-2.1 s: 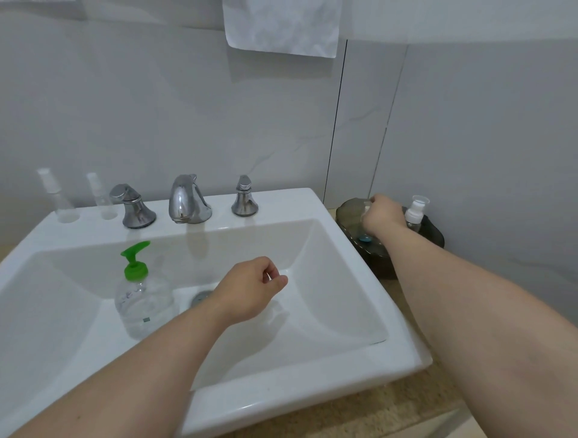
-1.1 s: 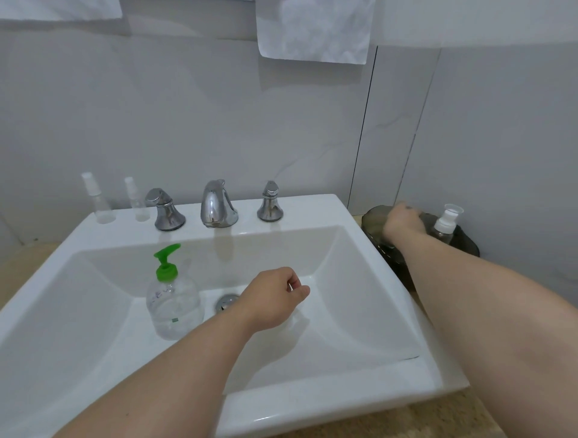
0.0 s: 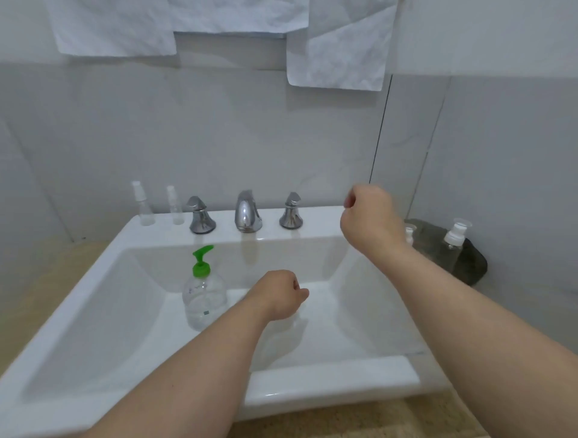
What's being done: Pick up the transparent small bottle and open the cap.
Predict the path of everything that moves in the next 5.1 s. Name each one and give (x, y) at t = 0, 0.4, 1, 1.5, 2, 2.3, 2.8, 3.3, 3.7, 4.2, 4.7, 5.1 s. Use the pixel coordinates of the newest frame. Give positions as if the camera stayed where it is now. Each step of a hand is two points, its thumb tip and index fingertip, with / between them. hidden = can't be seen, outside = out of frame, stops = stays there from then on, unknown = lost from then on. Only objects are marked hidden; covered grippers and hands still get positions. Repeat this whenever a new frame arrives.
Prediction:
small transparent bottle: (176, 212) (176, 212) (166, 210) (153, 207) (255, 297) (261, 295) (260, 292) (260, 290) (255, 290) (260, 279) (260, 276) (261, 273)
small white spray cap: (172, 193) (172, 193) hidden hidden (264, 284) (273, 297) (275, 295) (279, 292) (273, 293) (306, 246) (331, 209) (325, 218)
left hand: (303, 288)/(293, 299) (189, 268)/(181, 277) (170, 195)/(170, 182) (157, 198)/(169, 196) (266, 309)/(254, 269) (271, 310)/(265, 290) (253, 280)/(254, 294) (251, 276)/(253, 293) (244, 270)/(250, 293) (251, 278)/(249, 283) (253, 276)/(252, 272) (256, 278)/(254, 270)
right hand: (363, 211)/(350, 205) (273, 268)/(257, 273) (252, 273)/(236, 278) (265, 277)/(249, 277) (311, 278)/(303, 287) (271, 278)/(276, 301) (271, 288)/(273, 289) (276, 278)/(274, 286) (270, 284)/(269, 293) (317, 250)/(322, 253) (337, 209)/(342, 199) (324, 209)/(344, 196)

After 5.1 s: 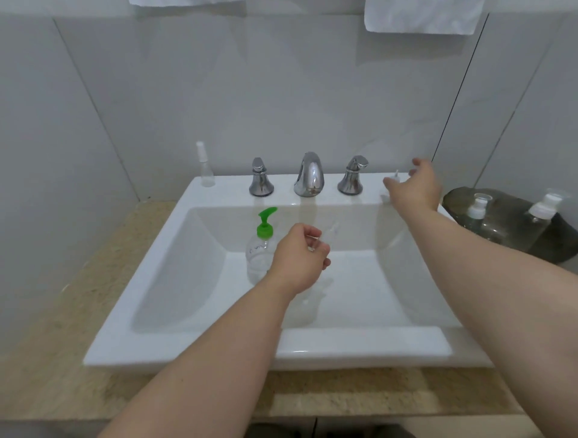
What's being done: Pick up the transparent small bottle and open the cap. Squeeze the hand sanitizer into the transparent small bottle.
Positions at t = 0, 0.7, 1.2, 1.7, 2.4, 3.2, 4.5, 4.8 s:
small transparent bottle: (323, 238) (329, 247) (337, 258) (327, 261) (316, 258) (314, 261) stops
hand sanitizer bottle with green pump: (261, 254) (261, 254) (261, 254) (272, 272) (271, 276) stops
left hand: (321, 242)/(319, 234) (329, 253)/(319, 248) (252, 197)/(246, 211) (274, 205)/(283, 248) (303, 221)/(286, 260) (296, 219)/(285, 259) stops
right hand: (390, 176)/(412, 162) (328, 239)/(332, 245) (330, 249)/(342, 253) (318, 258)/(329, 252) (311, 265)/(313, 253) (337, 263)/(316, 258) (332, 252)/(315, 257) (331, 252)/(315, 258)

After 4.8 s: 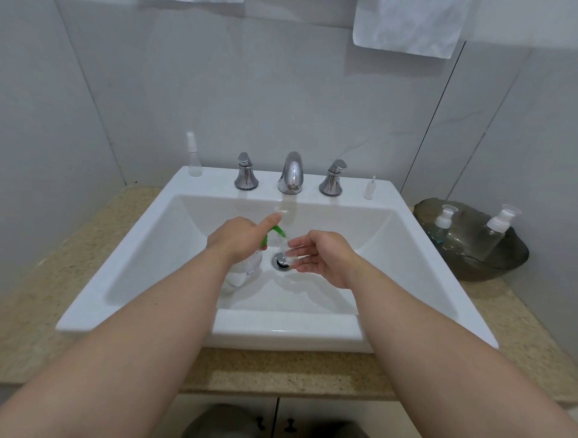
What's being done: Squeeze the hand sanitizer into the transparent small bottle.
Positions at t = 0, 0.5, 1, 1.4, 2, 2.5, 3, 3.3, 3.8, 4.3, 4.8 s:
left hand: (277, 211)/(263, 249) (276, 217)/(263, 248) (272, 223)/(263, 248) (278, 210)/(263, 249) (274, 220)/(264, 248) (270, 225)/(262, 248) (279, 213)/(264, 248) (275, 218)/(264, 248) (269, 225)/(263, 248) (281, 211)/(265, 249) (276, 219)/(265, 249)
right hand: (306, 246)/(291, 250) (303, 247)/(289, 251) (296, 250)/(288, 254) (299, 246)/(288, 251) (297, 248)/(287, 253) (296, 252)/(285, 258) (296, 246)/(286, 252) (295, 247)/(285, 253) stops

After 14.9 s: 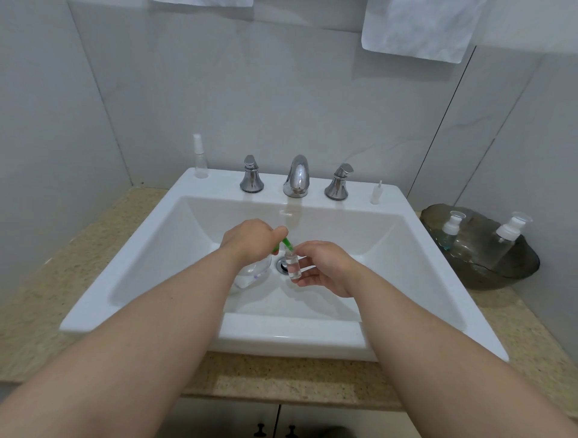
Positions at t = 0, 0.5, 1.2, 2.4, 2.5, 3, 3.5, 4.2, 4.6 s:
left hand: (277, 227)/(271, 251) (284, 225)/(272, 253) (281, 226)/(271, 252) (290, 225)/(274, 253) (290, 225)/(274, 253) (283, 224)/(272, 252) (283, 225)/(272, 253) (280, 228)/(272, 252) (286, 224)/(273, 253)
right hand: (294, 255)/(287, 259) (297, 262)/(289, 261) (290, 272)/(287, 259) (288, 273)/(290, 264) stops

